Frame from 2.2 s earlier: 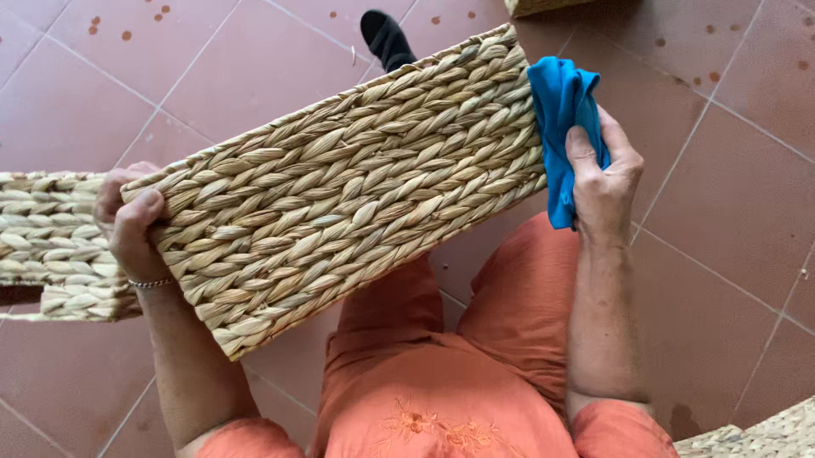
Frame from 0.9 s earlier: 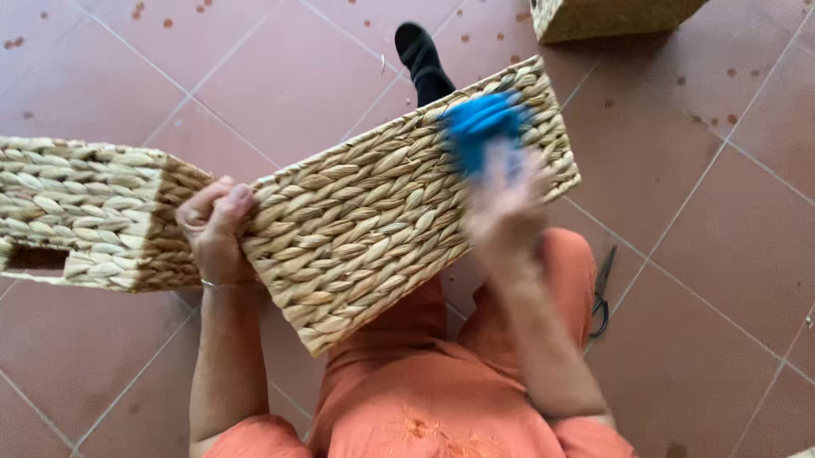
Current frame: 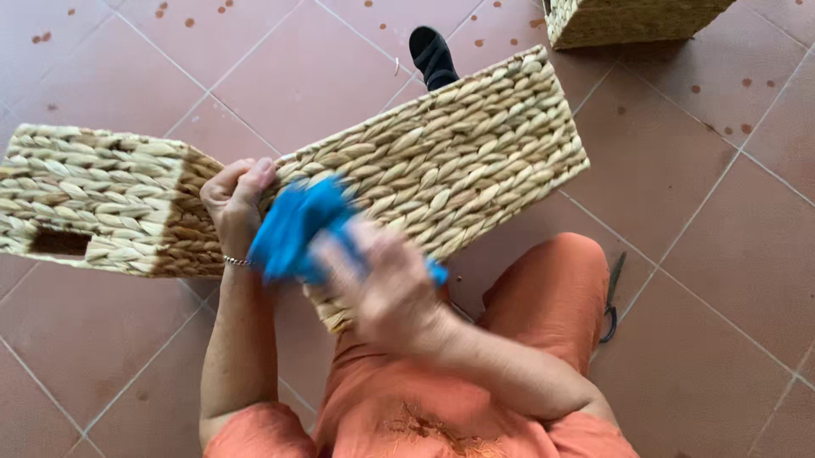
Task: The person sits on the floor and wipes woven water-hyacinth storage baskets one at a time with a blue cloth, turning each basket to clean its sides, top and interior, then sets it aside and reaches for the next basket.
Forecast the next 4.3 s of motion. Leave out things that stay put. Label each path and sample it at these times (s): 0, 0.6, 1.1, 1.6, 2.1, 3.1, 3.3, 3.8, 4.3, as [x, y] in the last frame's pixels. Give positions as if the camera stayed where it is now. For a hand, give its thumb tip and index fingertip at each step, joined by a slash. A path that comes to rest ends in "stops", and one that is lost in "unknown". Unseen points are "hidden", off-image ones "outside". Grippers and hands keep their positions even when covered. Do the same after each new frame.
woven water-hyacinth basket: [427, 178] [415, 196] [397, 193] [402, 175] [407, 217] [580, 236] [575, 232] [575, 238] [558, 247]
blue cloth: [306, 232] [498, 141] [513, 140] [317, 279] [591, 192] [675, 258] [604, 268] [503, 304] [566, 211]
left hand: [264, 167]/[268, 187] [259, 179]/[261, 198] [232, 189]/[239, 203] [231, 175]/[236, 189] [228, 210]/[233, 227] [455, 222]/[467, 228] [449, 220]/[456, 228] [478, 248]/[479, 271] [469, 257]/[468, 279]
right hand: [361, 263]/[344, 229] [490, 190]/[501, 153] [519, 180]/[532, 148] [362, 292]/[342, 270] [600, 192]/[605, 181] [661, 289]/[712, 265] [586, 301]/[624, 273] [522, 327]/[520, 301] [565, 246]/[577, 217]

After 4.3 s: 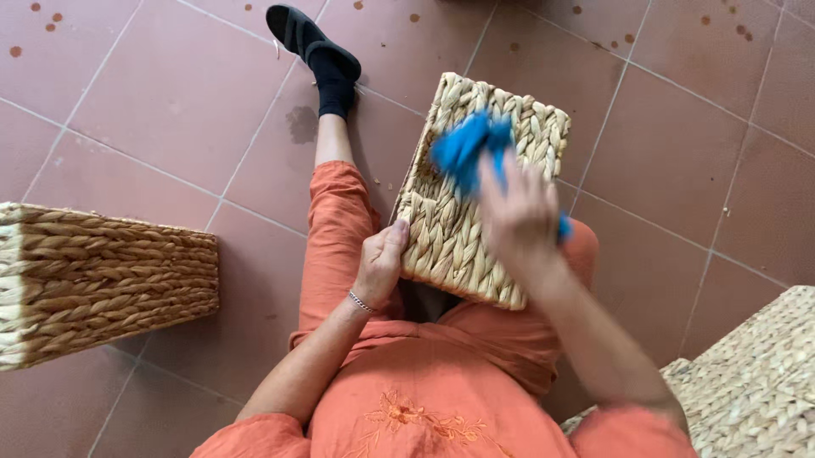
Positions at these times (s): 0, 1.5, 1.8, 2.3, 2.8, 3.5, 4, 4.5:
woven water-hyacinth basket: [481, 191] [470, 178] [481, 177] [485, 187] [482, 200] [480, 200] [468, 209] [467, 209]
blue cloth: [475, 153] [480, 115] [445, 225] [448, 222] [492, 88] [521, 100] [474, 269] [495, 154]
left hand: [400, 225]/[405, 247] [388, 195]/[397, 214] [391, 211]/[398, 234] [392, 228]/[398, 254] [400, 248]/[400, 273] [407, 248]/[417, 249] [398, 242]/[413, 246] [391, 235]/[403, 249]
right hand: [484, 188]/[486, 156] [478, 153]/[482, 122] [467, 240]/[462, 217] [477, 252]/[465, 225] [502, 99]/[507, 65] [520, 126]/[531, 93] [496, 294]/[490, 265] [500, 185]/[502, 153]

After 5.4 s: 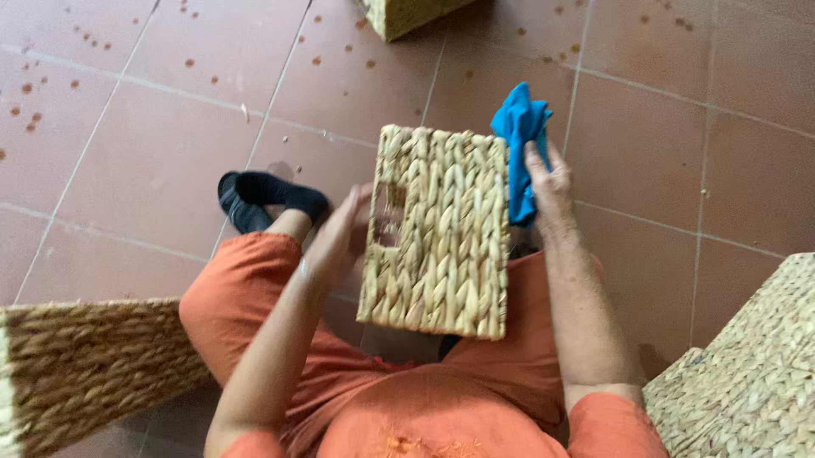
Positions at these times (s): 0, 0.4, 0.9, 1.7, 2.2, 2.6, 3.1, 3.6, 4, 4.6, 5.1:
woven water-hyacinth basket: [437, 232] [457, 226] [412, 174] [430, 195] [427, 207] [414, 218] [400, 227] [398, 230] [400, 230] [412, 208] [428, 193]
blue cloth: [521, 142] [559, 138] [445, 266] [424, 148] [413, 167] [428, 172] [448, 179] [448, 179] [448, 179] [448, 179] [403, 238]
left hand: [362, 192]/[391, 193] [384, 178]/[396, 171] [352, 260]/[367, 257] [365, 260]/[381, 272] [360, 262]/[378, 279] [350, 265]/[366, 275] [337, 267]/[353, 272] [333, 269]/[348, 273] [335, 269]/[349, 272] [345, 266]/[360, 270] [359, 261]/[374, 266]
right hand: [532, 146]/[526, 133] [555, 162]/[557, 138] [460, 278]/[456, 252] [437, 170]/[427, 147] [444, 187]/[426, 168] unknown

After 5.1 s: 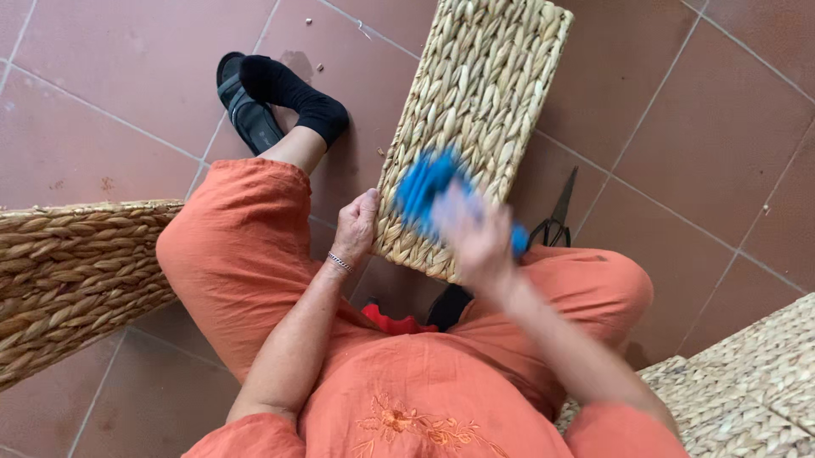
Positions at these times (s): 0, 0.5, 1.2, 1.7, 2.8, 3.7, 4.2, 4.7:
blue cloth: [436, 193] [535, 17] [517, 26] [523, 74] [410, 243] [415, 241] [469, 82] [496, 59]
left hand: [374, 196]/[388, 204] [374, 199]/[386, 216] [377, 202]/[389, 218] [431, 155]/[432, 136] [361, 224]/[367, 233] [370, 203]/[377, 225] [369, 200]/[380, 209] [374, 192]/[381, 210]
right hand: [455, 226]/[440, 205] [529, 51]/[530, 12] [530, 66]/[520, 39] [524, 118]/[536, 80] [439, 263]/[417, 244] [448, 242]/[425, 236] [482, 113]/[476, 91] [515, 91]/[504, 76]

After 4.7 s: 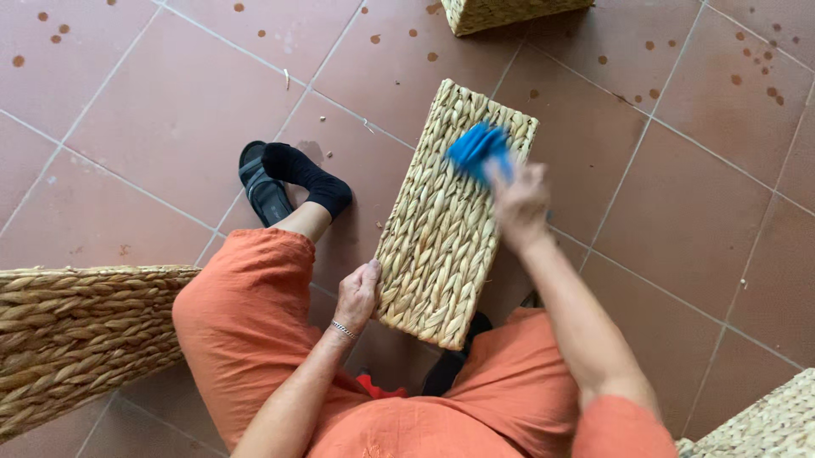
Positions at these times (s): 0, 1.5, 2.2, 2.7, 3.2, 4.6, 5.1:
woven water-hyacinth basket: [455, 214] [391, 178] [404, 185] [413, 228] [402, 223] [415, 214] [416, 207]
blue cloth: [480, 154] [408, 227] [487, 235] [417, 251] [520, 185] [492, 130] [340, 233]
left hand: [374, 263]/[380, 280] [270, 235]/[301, 217] [281, 232]/[315, 218] [283, 242]/[316, 228] [282, 232]/[288, 224] [321, 211]/[304, 197] [312, 231]/[306, 212]
right hand: [497, 179]/[487, 167] [407, 253]/[421, 229] [479, 247]/[489, 232] [425, 302]/[425, 279] [509, 200]/[520, 176] [474, 135]/[484, 124] [376, 266]/[355, 244]

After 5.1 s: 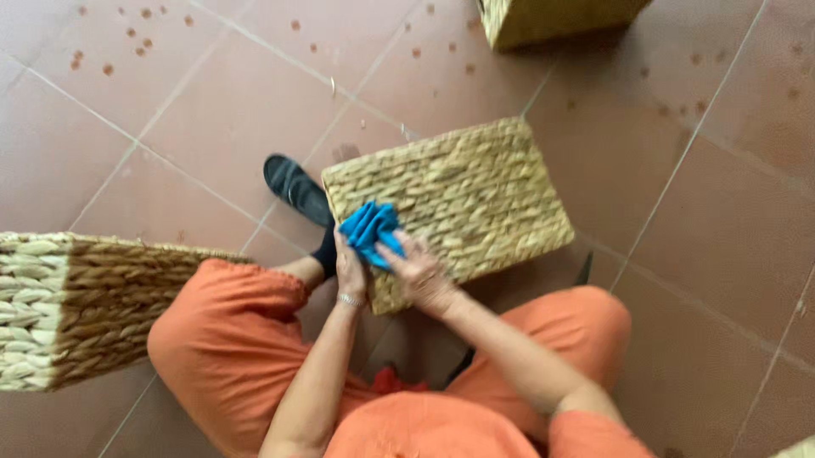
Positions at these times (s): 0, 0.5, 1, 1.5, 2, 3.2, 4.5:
woven water-hyacinth basket: [446, 210] [444, 201] [434, 201] [440, 200] [435, 193] [433, 165] [435, 165]
blue cloth: [372, 233] [478, 219] [561, 216] [394, 264] [550, 173] [493, 173] [493, 173]
black-handled scissors: [585, 271] [585, 271] [585, 271] [585, 271] [585, 271] [585, 271] [501, 224]
left hand: [346, 228]/[341, 211] [343, 222]/[340, 206] [344, 217]/[338, 200] [341, 221]/[335, 204] [364, 197]/[350, 174] [357, 191]/[336, 169] [428, 220]/[427, 220]
right hand: [404, 264]/[385, 242] [479, 260]/[476, 234] [544, 240]/[553, 216] [431, 290]/[412, 272] [535, 199]/[559, 173] [548, 318]/[560, 316] [503, 264]/[501, 232]

